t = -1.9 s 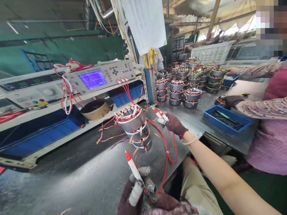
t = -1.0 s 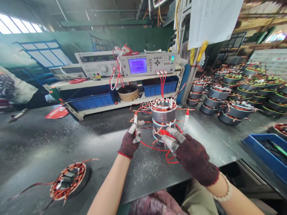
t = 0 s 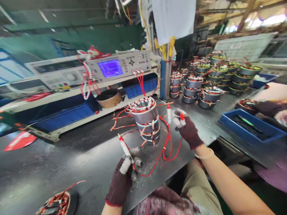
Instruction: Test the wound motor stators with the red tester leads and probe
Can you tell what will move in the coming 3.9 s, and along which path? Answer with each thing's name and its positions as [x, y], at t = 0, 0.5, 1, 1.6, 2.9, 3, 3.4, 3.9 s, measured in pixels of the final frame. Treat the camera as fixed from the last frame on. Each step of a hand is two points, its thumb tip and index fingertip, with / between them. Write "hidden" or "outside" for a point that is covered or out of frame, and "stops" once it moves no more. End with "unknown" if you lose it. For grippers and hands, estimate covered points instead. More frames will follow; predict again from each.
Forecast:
red test lead with white clip probe: [125, 149] [142, 157] [138, 156] [121, 139] [154, 172] [157, 170] [153, 165] [134, 152]
red test lead with red and white clip: [182, 118] [181, 125] [176, 127] [147, 140] [181, 126] [180, 128] [178, 134] [165, 145]
left hand: [133, 156]/[137, 153] [149, 170]/[151, 166] [146, 167]/[148, 163] [123, 139]/[129, 138] [163, 190]/[164, 183] [166, 189]/[167, 182] [161, 183]/[164, 177] [139, 159]/[141, 159]
right hand: [174, 120]/[176, 111] [178, 128]/[180, 126] [174, 130]/[175, 125] [151, 146]/[143, 143] [175, 126]/[174, 120] unknown

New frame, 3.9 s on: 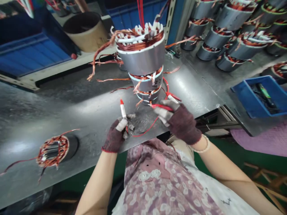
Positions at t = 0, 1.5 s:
red test lead with white clip probe: [123, 111] [135, 129]
red test lead with red and white clip: [161, 107] [172, 101]
left hand: [129, 120]/[132, 118] [141, 143]/[145, 138]
right hand: [164, 115]/[157, 107] [173, 103]/[174, 91]

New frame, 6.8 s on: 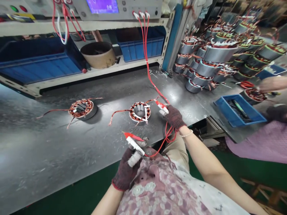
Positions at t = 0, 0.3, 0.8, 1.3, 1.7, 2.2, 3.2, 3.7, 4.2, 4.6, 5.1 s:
red test lead with white clip probe: [135, 143] [130, 138] [122, 129] [120, 128] [120, 129] [156, 146] [172, 121] [142, 75] [139, 77] stops
red test lead with red and white clip: [162, 107] [163, 111] [144, 127] [141, 128] [144, 126] [159, 108] [173, 121] [144, 74] [139, 73] stops
copper-wound stator with white sleeves: [140, 113] [140, 113] [140, 113] [140, 113] [140, 113] [140, 113] [140, 113] [141, 115] [148, 122] stops
left hand: [141, 152]/[143, 145] [137, 148]/[138, 143] [130, 137]/[128, 133] [129, 136]/[127, 132] [130, 137]/[128, 134] [161, 160]/[162, 151] unknown
right hand: [161, 111]/[163, 106] [160, 113]/[163, 106] [147, 133]/[143, 133] [147, 133]/[143, 135] [149, 132]/[142, 127] [154, 110]/[156, 103] [166, 127]/[166, 116] [149, 83]/[146, 74] [159, 120]/[156, 117] [158, 127]/[152, 125] [143, 119]/[142, 119]

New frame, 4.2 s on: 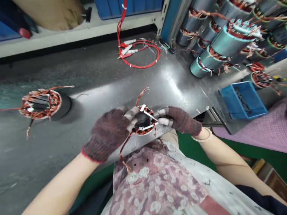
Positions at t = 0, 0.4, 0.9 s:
left hand: [135, 123]/[137, 114] [144, 133]/[146, 127] [140, 136]/[147, 127]
right hand: [159, 122]/[154, 117] [156, 130]/[148, 129] [137, 120]/[136, 118]

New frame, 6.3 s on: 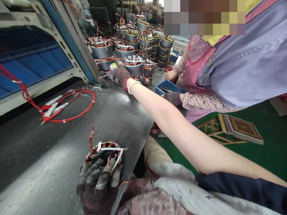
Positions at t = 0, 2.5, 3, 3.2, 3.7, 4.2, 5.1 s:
copper-wound stator with white sleeves: [104, 160] hidden hidden [107, 165] [108, 163] [110, 164] [107, 169]
yellow-handled pick tool: [114, 66] hidden [115, 136] [115, 136] [109, 137] [146, 151] [131, 152]

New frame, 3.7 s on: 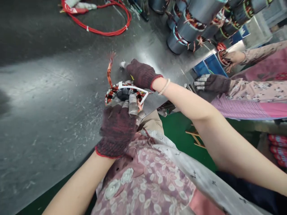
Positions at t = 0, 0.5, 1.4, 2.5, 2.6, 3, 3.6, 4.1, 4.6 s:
copper-wound stator with white sleeves: [124, 100] [124, 103] [122, 104] [129, 105] stops
yellow-handled pick tool: [132, 77] [178, 108] [155, 102] [160, 105] [160, 105] [159, 102] [159, 104] [157, 98] [157, 100]
left hand: [133, 115]/[133, 98] [137, 113]/[138, 100] [137, 115]/[136, 108] [133, 100]/[133, 99] [133, 100]/[132, 99] [133, 100]/[132, 98] [133, 98]/[133, 98] [132, 100]/[131, 98] [132, 99]/[132, 93]
right hand: [128, 77]/[130, 67] [172, 103]/[166, 84] [162, 113]/[156, 106] [162, 111]/[156, 100] [163, 111]/[156, 100] [158, 105]/[152, 97] [163, 115]/[158, 106] [157, 102]/[150, 94] [156, 105]/[151, 96]

